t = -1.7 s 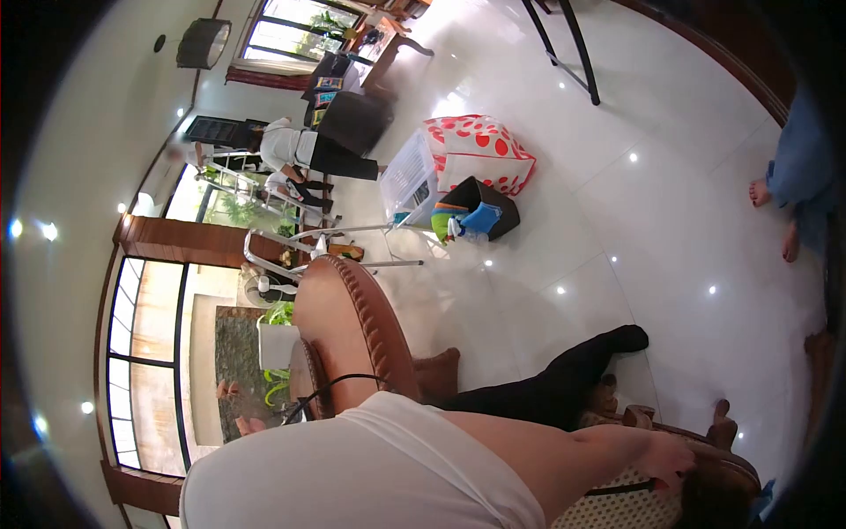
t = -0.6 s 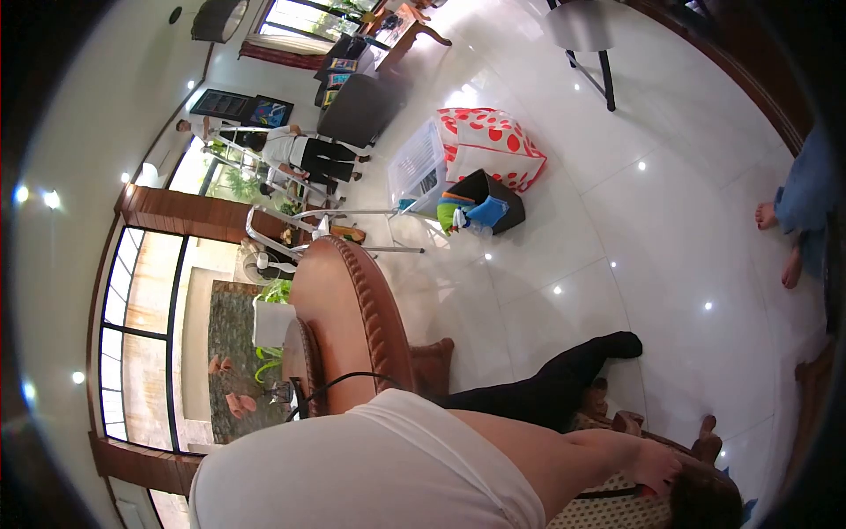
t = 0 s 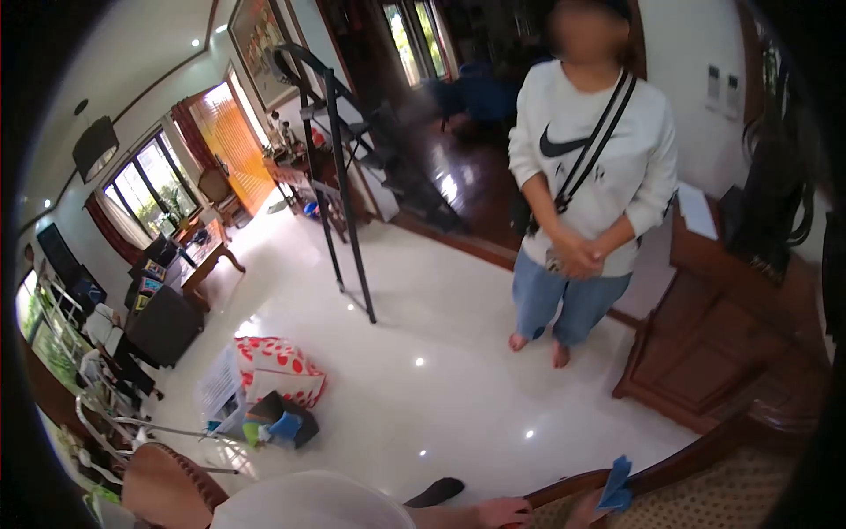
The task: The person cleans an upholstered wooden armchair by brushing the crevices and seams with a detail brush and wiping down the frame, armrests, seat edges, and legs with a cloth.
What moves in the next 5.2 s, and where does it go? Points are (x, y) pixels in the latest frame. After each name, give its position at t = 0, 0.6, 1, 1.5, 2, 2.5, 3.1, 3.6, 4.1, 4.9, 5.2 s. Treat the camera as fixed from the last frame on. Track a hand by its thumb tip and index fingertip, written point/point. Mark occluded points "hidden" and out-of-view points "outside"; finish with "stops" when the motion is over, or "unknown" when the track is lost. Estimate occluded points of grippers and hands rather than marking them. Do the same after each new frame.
blue microfiber cloth: (616, 487) (593, 457) (588, 458) (592, 454) (594, 450) (598, 492) (745, 447) (566, 487) outside outside outside
black and red detail brush: hidden hidden hidden outside outside outside outside (425, 481) (484, 479) (494, 494) (496, 495)
left hand: (515, 522)/(523, 519) (513, 521)/(525, 513) outside/(504, 525) outside/(512, 528) outside/(505, 526) outside/(505, 527) outside (461, 487)/(461, 483) (526, 487)/(525, 482) (540, 484)/(534, 480) (540, 485)/(534, 481)
right hand: (586, 485)/(594, 470) (578, 455)/(582, 458) (575, 464)/(592, 464) (587, 457)/(590, 461) (585, 452)/(588, 456) (589, 502)/(605, 489) (737, 448)/(761, 433) (537, 488)/(555, 479) outside (595, 509)/(598, 515) (588, 509)/(590, 513)

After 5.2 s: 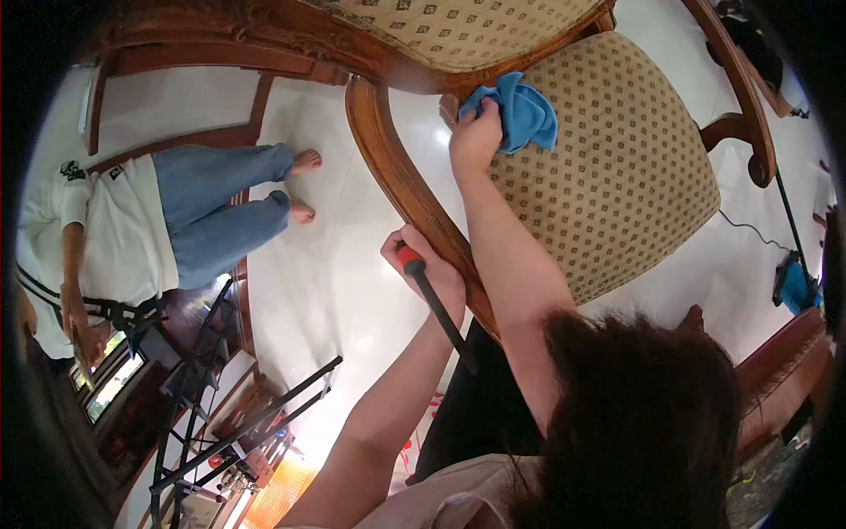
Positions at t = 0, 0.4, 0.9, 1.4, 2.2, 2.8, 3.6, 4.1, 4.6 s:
blue microfiber cloth: (518, 112) (518, 111) (516, 115) (512, 111) (602, 39) (594, 45) (732, 257) (572, 278) (532, 276)
black and red detail brush: (431, 296) (433, 298) (432, 298) (433, 297) (435, 301) (431, 306) (428, 285) (491, 361) (471, 353)
left hand: (405, 227)/(407, 230) (411, 226)/(410, 229) (412, 225)/(408, 230) (410, 227)/(409, 231) (412, 225)/(407, 231) (410, 229)/(406, 237) (414, 223)/(399, 231) (516, 294)/(507, 289) (496, 303)/(477, 308)
right hand: (472, 103)/(483, 98) (476, 99)/(479, 98) (459, 112)/(465, 111) (461, 105)/(465, 105) (616, 18)/(618, 10) (610, 24)/(611, 23) (744, 247)/(744, 249) (578, 296)/(585, 278) (530, 292)/(534, 277)

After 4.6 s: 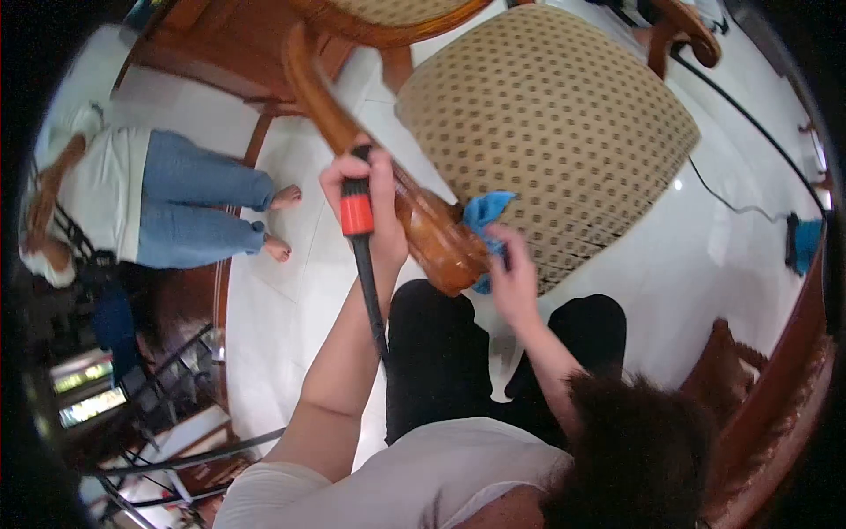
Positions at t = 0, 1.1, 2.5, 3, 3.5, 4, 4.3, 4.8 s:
blue microfiber cloth: (485, 225) (449, 226) (486, 249) (493, 267) (499, 279) (494, 255) (487, 275) (560, 334)
black and red detail brush: (365, 261) (428, 204) (492, 243) (527, 286) (528, 274) (543, 265) (473, 255) (611, 357)
left hand: (389, 161)/(359, 162) (453, 224)/(451, 225) (499, 261)/(490, 250) (502, 297)/(498, 273) (512, 293)/(500, 281) (511, 283)/(501, 271) (489, 277)/(481, 274) (559, 341)/(555, 328)
right hand: (487, 251)/(488, 226) (575, 226)/(581, 209) (554, 225)/(554, 217) (564, 227)/(561, 214) (558, 225)/(555, 214) (561, 241)/(595, 220) (561, 237)/(592, 215) (580, 335)/(581, 322)

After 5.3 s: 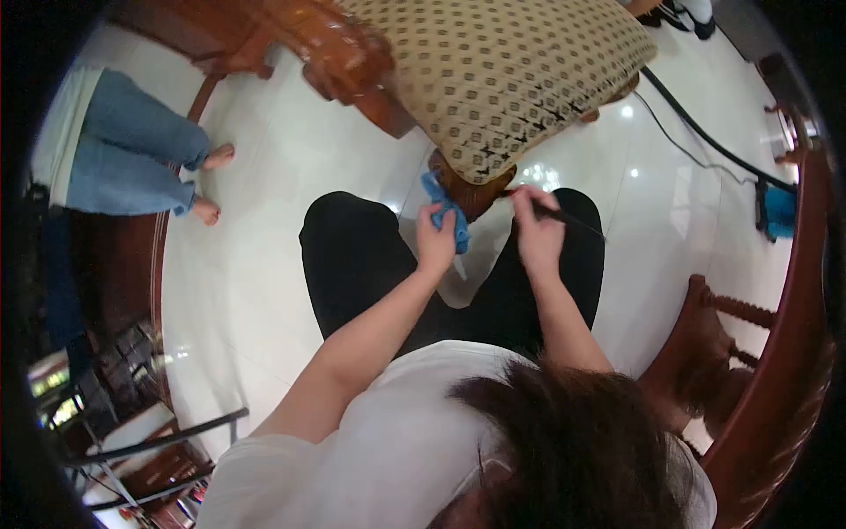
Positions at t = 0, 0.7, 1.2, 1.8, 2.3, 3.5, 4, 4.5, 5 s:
blue microfiber cloth: (447, 212) (452, 215) (461, 208) (525, 175) (497, 215) (429, 155) (439, 171) (439, 190) (440, 188)
black and red detail brush: (555, 216) (549, 216) (573, 214) (588, 221) (570, 221) (477, 233) (503, 233) (482, 234) (489, 259)
left hand: (454, 200)/(440, 191) (447, 196)/(437, 193) (467, 214)/(458, 190) (511, 201)/(522, 182) (482, 237)/(488, 228) (453, 191)/(430, 153) (459, 201)/(435, 169) (452, 207)/(438, 189) (454, 190)/(437, 173)
right hand: (517, 193)/(517, 189) (520, 194)/(520, 189) (560, 183)/(563, 183) (577, 186)/(579, 185) (537, 196)/(542, 182) (447, 217)/(448, 199) (461, 214)/(457, 194) (460, 207)/(449, 186) (466, 229)/(465, 208)

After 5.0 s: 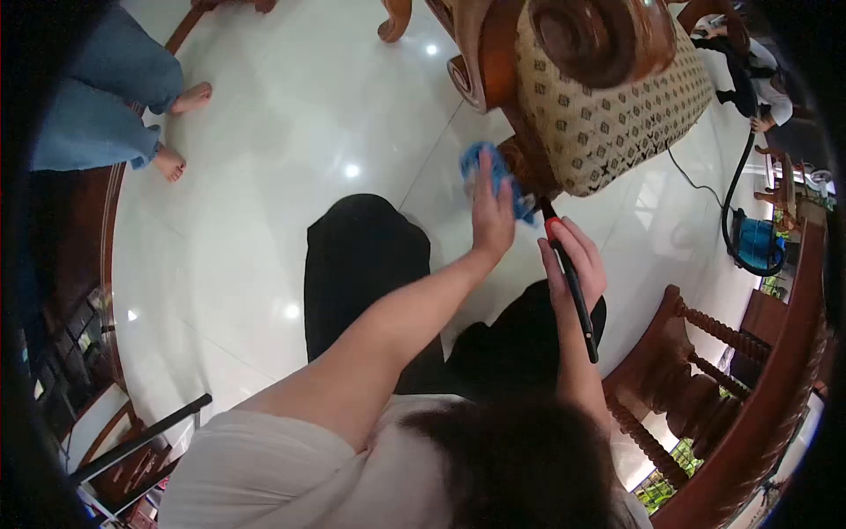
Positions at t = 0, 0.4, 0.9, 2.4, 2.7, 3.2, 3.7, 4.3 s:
blue microfiber cloth: (494, 177) (499, 171) (469, 180) (500, 139) (513, 151) (509, 149) (495, 172) (533, 189)
black and red detail brush: (571, 278) (567, 263) (550, 266) (600, 283) (577, 280) (589, 280) (582, 279) (585, 249)
left hand: (514, 184)/(491, 158) (508, 180)/(491, 153) (475, 183)/(460, 157) (529, 172)/(507, 133) (517, 136)/(502, 122) (505, 137)/(490, 121) (520, 193)/(499, 172) (531, 214)/(540, 189)
right hand: (544, 238)/(557, 219) (539, 221)/(553, 204) (523, 235)/(530, 220) (574, 244)/(595, 233) (547, 242)/(567, 226) (558, 242)/(579, 229) (558, 241)/(578, 231) (564, 228)/(571, 216)

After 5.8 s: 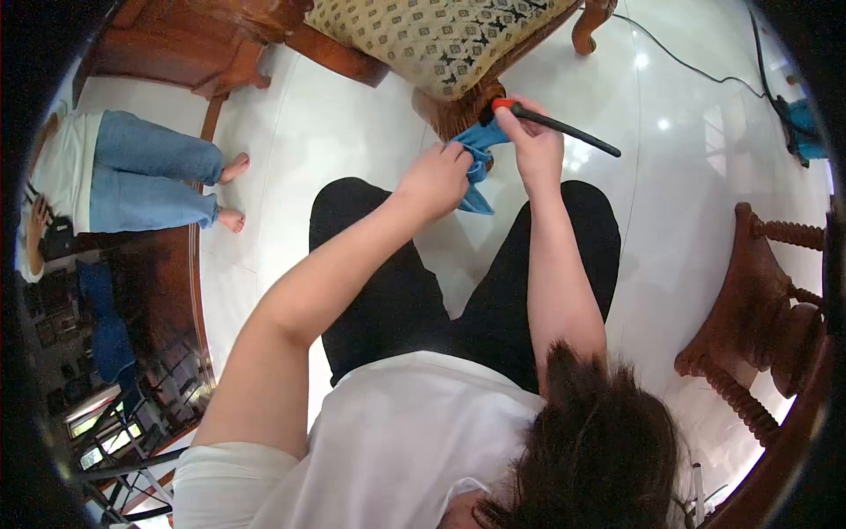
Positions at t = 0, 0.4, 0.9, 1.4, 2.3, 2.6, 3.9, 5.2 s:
blue microfiber cloth: (476, 159) (447, 218) (482, 162) (509, 160) (493, 179) (452, 174) (524, 27) (511, 9)
black and red detail brush: (549, 124) (557, 120) (554, 122) (611, 132) (509, 154) (401, 160) (296, 176) (342, 152)
left hand: (462, 174)/(461, 162) (440, 208)/(434, 196) (470, 173)/(474, 152) (509, 123)/(510, 115) (504, 180)/(498, 129) (427, 140)/(424, 121) (298, 162)/(289, 154) (347, 144)/(333, 129)
right hand: (500, 107)/(511, 96) (516, 101)/(530, 92) (512, 110)/(519, 105) (578, 102)/(588, 99) (515, 136)/(518, 118) (457, 151)/(459, 114) (495, 37)/(519, 38) (488, 22)/(514, 17)

